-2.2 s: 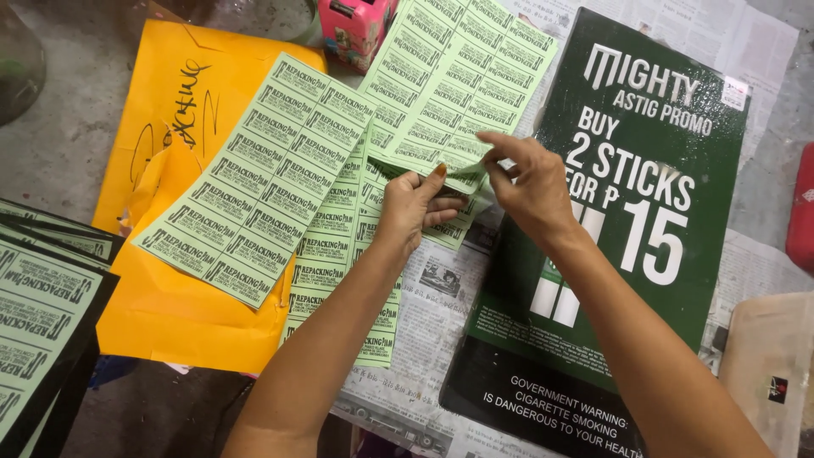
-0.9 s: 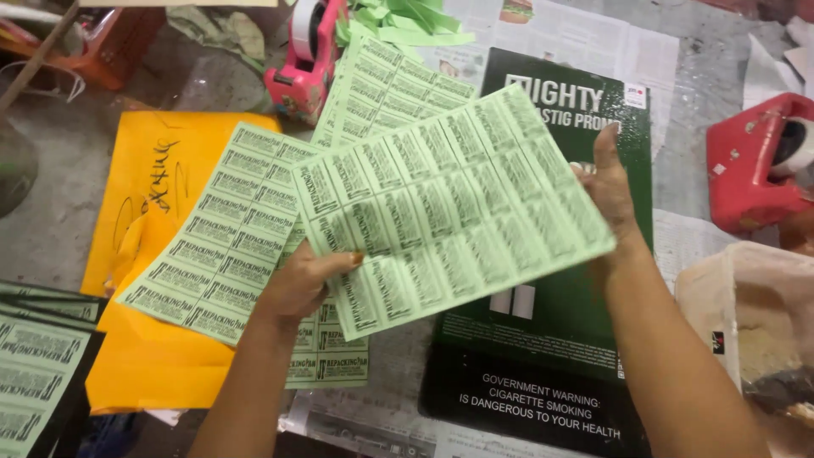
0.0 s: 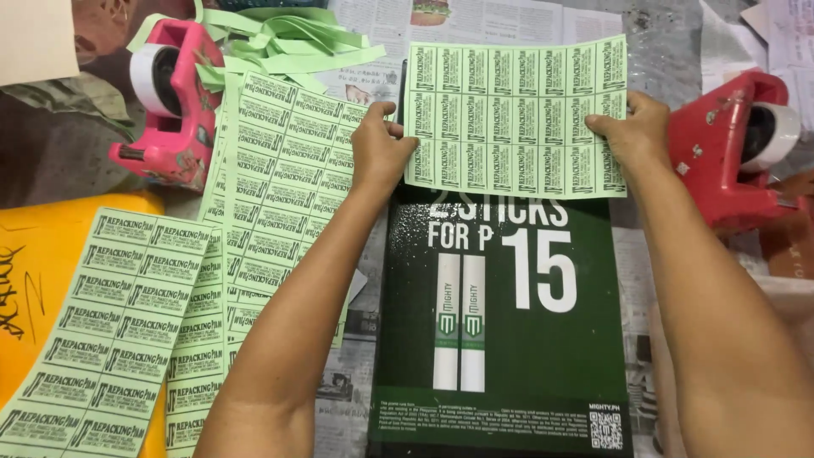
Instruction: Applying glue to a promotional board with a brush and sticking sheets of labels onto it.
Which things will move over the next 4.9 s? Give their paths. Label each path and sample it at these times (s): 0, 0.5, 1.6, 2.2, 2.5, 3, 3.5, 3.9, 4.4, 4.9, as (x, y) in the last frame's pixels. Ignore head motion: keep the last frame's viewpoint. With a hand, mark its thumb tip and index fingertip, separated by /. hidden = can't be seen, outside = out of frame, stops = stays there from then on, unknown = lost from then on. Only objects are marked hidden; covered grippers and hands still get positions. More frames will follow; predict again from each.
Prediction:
wide green label sheet: (515, 118) (506, 130) (496, 141) (499, 142) (499, 140) (495, 143) (505, 148) stops
left hand: (412, 140)/(394, 108) (406, 148)/(388, 106) (474, 146)/(455, 100) (441, 177)/(438, 105) (425, 164)/(421, 110) (440, 156)/(426, 106) (421, 205)/(422, 150) (306, 299)/(298, 240) outside/(184, 417) outside
right hand: (586, 118)/(600, 97) (576, 131)/(591, 102) (519, 126)/(545, 92) (518, 128)/(543, 94) (517, 128)/(544, 95) (517, 129)/(544, 94) (578, 210)/(583, 159) (472, 205)/(488, 166) (368, 231)/(367, 202) (341, 312)/(343, 305)

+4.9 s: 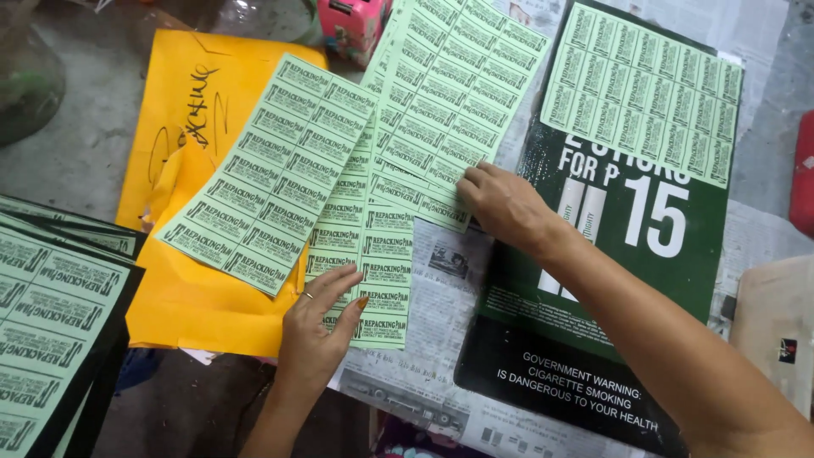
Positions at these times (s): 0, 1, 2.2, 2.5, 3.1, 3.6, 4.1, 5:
wide green label sheet: (458, 95) (460, 82) (532, 156) (601, 223) (608, 218) (602, 221) (604, 226) (598, 226)
left hand: (364, 305)/(363, 275) (447, 167)/(474, 193) (419, 234)/(430, 216) (506, 222)/(503, 214) (531, 192)/(523, 168) (588, 190)/(587, 151) (594, 206)/(579, 163) unknown
right hand: (464, 202)/(466, 197) (494, 148)/(475, 112) outside/(682, 118) (705, 252)/(706, 228) (692, 254)/(719, 227) (651, 200)/(676, 174) (634, 210)/(659, 180) (632, 213)/(660, 183)

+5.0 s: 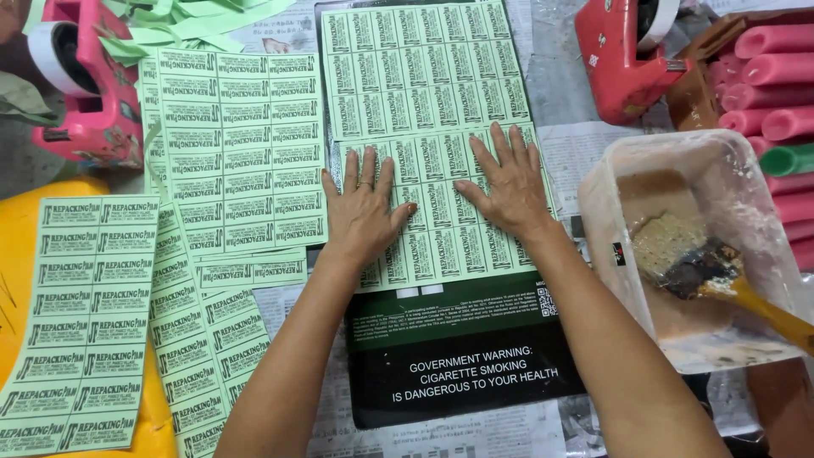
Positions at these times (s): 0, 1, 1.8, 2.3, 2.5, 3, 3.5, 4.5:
narrow green label sheet: (83, 322) (83, 322) (83, 322) (83, 322) (83, 322) (73, 311) (53, 312) (375, 356)
right hand: (454, 184)/(471, 142) (454, 184)/(473, 142) (482, 252)/(476, 182) (542, 238)/(519, 198) (504, 308)/(492, 252) outside/(527, 401) outside/(517, 404) (443, 343)/(425, 321)

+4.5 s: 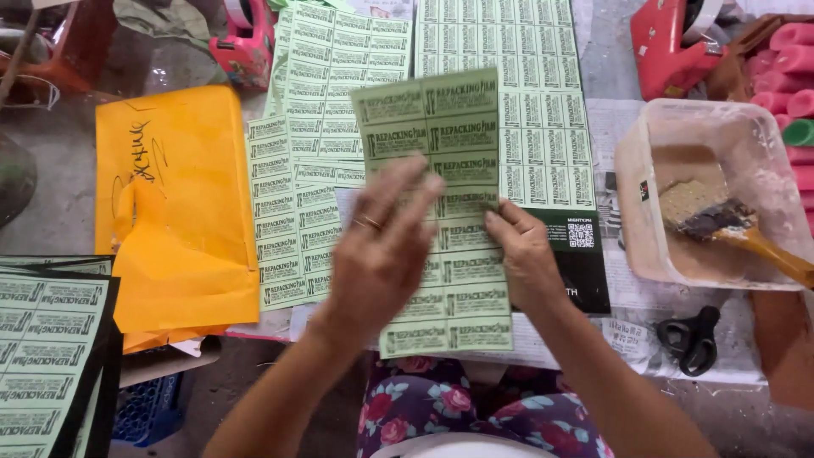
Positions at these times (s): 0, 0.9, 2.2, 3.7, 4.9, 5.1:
narrow green label sheet: (439, 214) (492, 270) (280, 326) (495, 247) stops
left hand: (433, 213)/(441, 176) (394, 273)/(391, 277) (155, 293)/(158, 282) (429, 243)/(421, 225) (449, 258)/(435, 226) (449, 259)/(435, 226)
right hand: (491, 220)/(478, 203) (598, 267)/(603, 240) (384, 243)/(332, 271) (555, 243)/(574, 207) (516, 256)/(544, 223) (519, 253)/(557, 219)

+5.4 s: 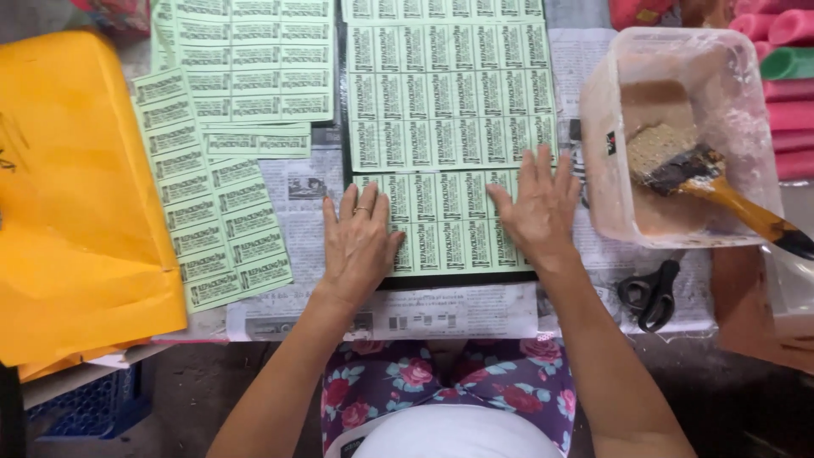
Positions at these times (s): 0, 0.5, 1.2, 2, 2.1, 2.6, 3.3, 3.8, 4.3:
wide green label sheet: (443, 8) hidden hidden hidden hidden hidden hidden hidden (480, 0)
narrow green label sheet: (452, 221) (460, 222) (454, 223) (468, 224) (468, 223) (461, 226) (457, 217) (460, 211) (467, 223)
dark green promotional board: (452, 90) (452, 90) (452, 90) (462, 115) (461, 114) (456, 111) (457, 105) (464, 94) (462, 96)
left hand: (399, 231)/(381, 191) (380, 213)/(372, 171) (372, 268)/(372, 205) (353, 299)/(347, 258) (371, 303)/(365, 264) (463, 340)/(467, 307) (529, 261)/(516, 245) (526, 259)/(509, 234) (541, 250)/(539, 253)
right hand: (484, 188)/(522, 153) (432, 219)/(447, 180) (543, 269)/(545, 240) (598, 272)/(597, 237) (590, 269)/(597, 232) (571, 227)/(585, 193) (565, 226)/(586, 194) (563, 234)/(593, 199) (565, 253)/(557, 239)

